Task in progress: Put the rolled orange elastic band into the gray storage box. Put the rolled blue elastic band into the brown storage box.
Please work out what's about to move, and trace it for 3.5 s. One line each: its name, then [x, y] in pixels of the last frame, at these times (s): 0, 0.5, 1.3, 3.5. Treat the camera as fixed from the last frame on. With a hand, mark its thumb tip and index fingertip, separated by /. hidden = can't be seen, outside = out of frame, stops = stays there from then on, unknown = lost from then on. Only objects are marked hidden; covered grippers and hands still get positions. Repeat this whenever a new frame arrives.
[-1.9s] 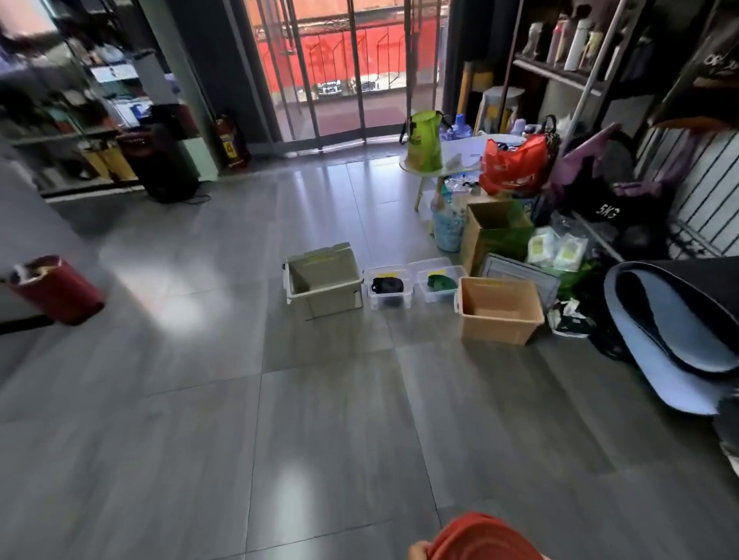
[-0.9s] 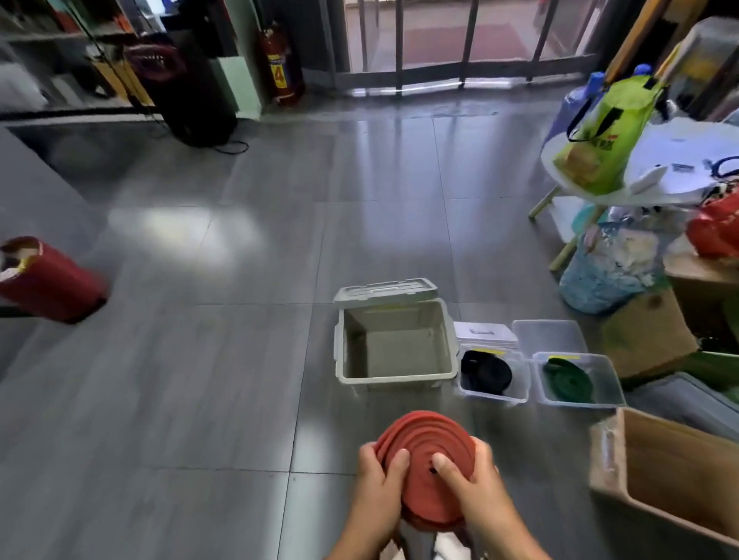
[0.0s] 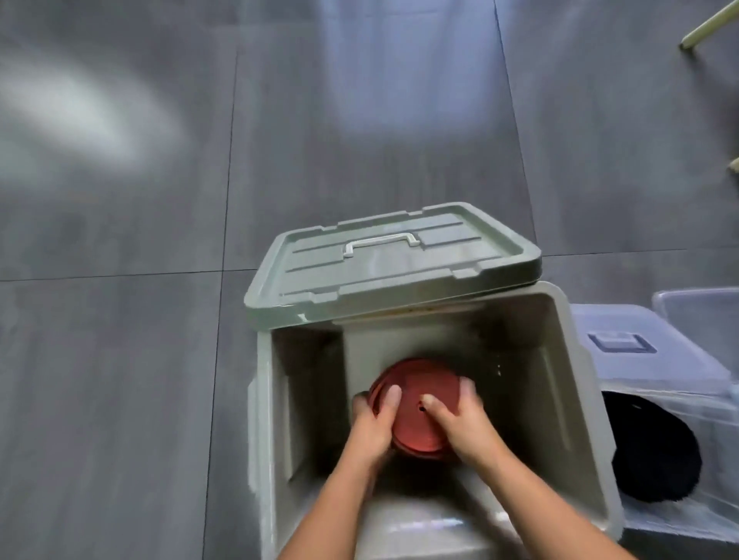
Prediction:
left hand: [393, 389]/[380, 389] [376, 378]/[361, 378] [423, 433]/[368, 358] unknown
right hand: [420, 402]/[439, 383] [404, 383]/[446, 360] [448, 421]/[484, 345] unknown

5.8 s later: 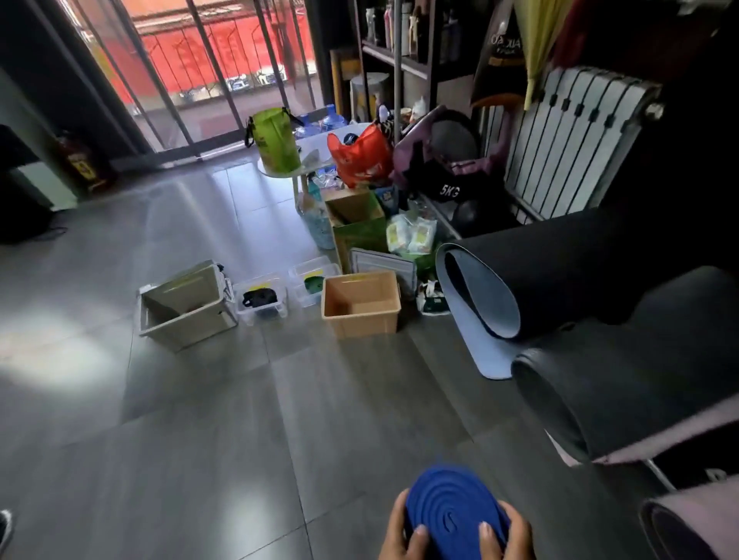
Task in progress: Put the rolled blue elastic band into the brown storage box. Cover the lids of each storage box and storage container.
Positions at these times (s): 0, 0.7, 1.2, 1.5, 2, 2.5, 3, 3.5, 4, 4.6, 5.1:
rolled blue elastic band: [453, 517] [343, 261] [353, 283] [362, 314] [357, 308] [357, 308] hidden hidden hidden hidden hidden
gray-green lid with white handle: [179, 278] [179, 278] [179, 278] [179, 278] [179, 278] [179, 278] [179, 278] [189, 280] [187, 298] [191, 308] [180, 313]
left hand: [432, 525]/[419, 483] [337, 278]/[331, 266] [353, 288]/[349, 288] [357, 322]/[359, 326] [346, 304]/[337, 293] [217, 297]/[199, 297] [136, 287]/[126, 286] [143, 289]/[147, 291] [143, 314]/[136, 312] [143, 312]/[151, 318] [135, 316]/[132, 320]
right hand: [472, 528]/[475, 511] [358, 266]/[361, 263] [366, 289]/[368, 289] [367, 316]/[372, 316] [367, 305]/[380, 300] [267, 255]/[278, 268] [208, 257]/[212, 255] [207, 259]/[214, 263] [209, 289]/[221, 283] [207, 283]/[222, 290] [206, 283]/[212, 292]

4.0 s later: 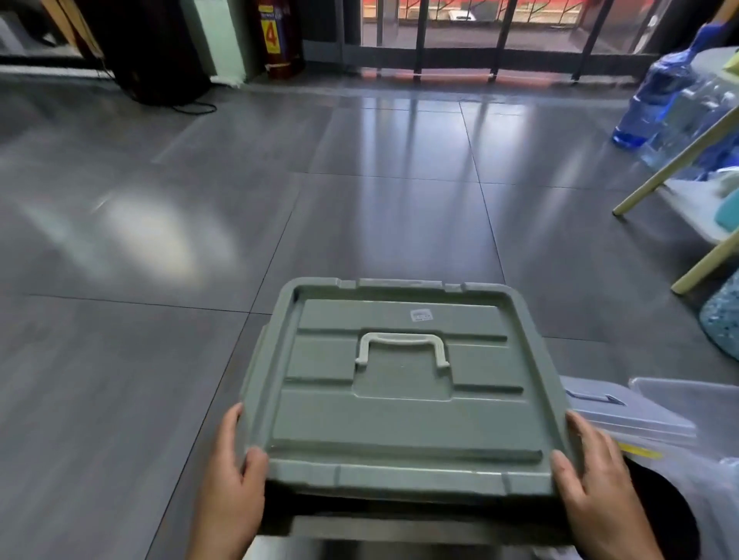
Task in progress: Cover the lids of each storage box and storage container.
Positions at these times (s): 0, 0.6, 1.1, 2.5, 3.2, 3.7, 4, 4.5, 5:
gray-green lid with white handle: [403, 387] [390, 413] [352, 409] [317, 391] stops
clear lid with handle: [618, 405] [618, 405] [618, 405] [607, 407] [609, 471] [630, 517] [630, 518] [623, 520] [568, 477]
left hand: [273, 436]/[252, 394] [273, 394]/[285, 421] [243, 385]/[232, 390] [396, 347]/[382, 312] [590, 464]/[547, 445] [606, 534]/[571, 492] [626, 546]/[570, 497] [576, 511]/[526, 483] [530, 466]/[506, 430]
right hand: [539, 447]/[553, 412] [531, 411]/[516, 416] [517, 403]/[497, 417] [621, 438]/[617, 426] [738, 494]/outside outside outside/[723, 559] [727, 538]/[702, 545] [686, 492]/[706, 476]

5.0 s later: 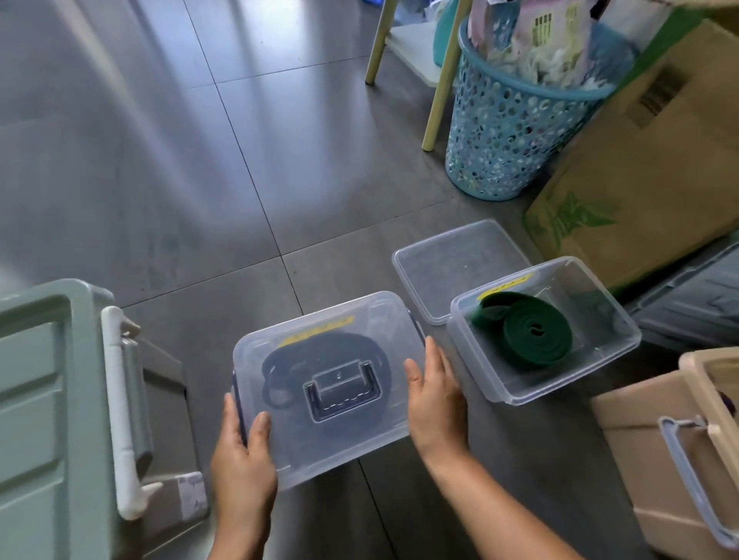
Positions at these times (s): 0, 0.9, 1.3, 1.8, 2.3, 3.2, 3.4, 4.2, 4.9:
clear lid with handle: [335, 387] [266, 354] stops
flat clear lid: [460, 266] [459, 261] [422, 264] [437, 226] [497, 342] [455, 315] stops
blue-gray lid with handle: [699, 306] [699, 306] [699, 306] [699, 306] [699, 306] [699, 306] outside outside outside
shallow clear container: [543, 329] [530, 337] [502, 334] stops
left hand: [263, 413]/[238, 385] [428, 282]/[393, 275] [366, 280]/[359, 275] [376, 240]/[379, 232] [458, 377]/[438, 330] [508, 366]/[507, 369] [658, 301]/[665, 294] outside outside
right hand: [407, 358]/[428, 330] [606, 316]/[608, 305] [548, 262]/[548, 286] [492, 216]/[490, 227] [567, 358]/[577, 355] [602, 264]/[599, 248] outside outside outside

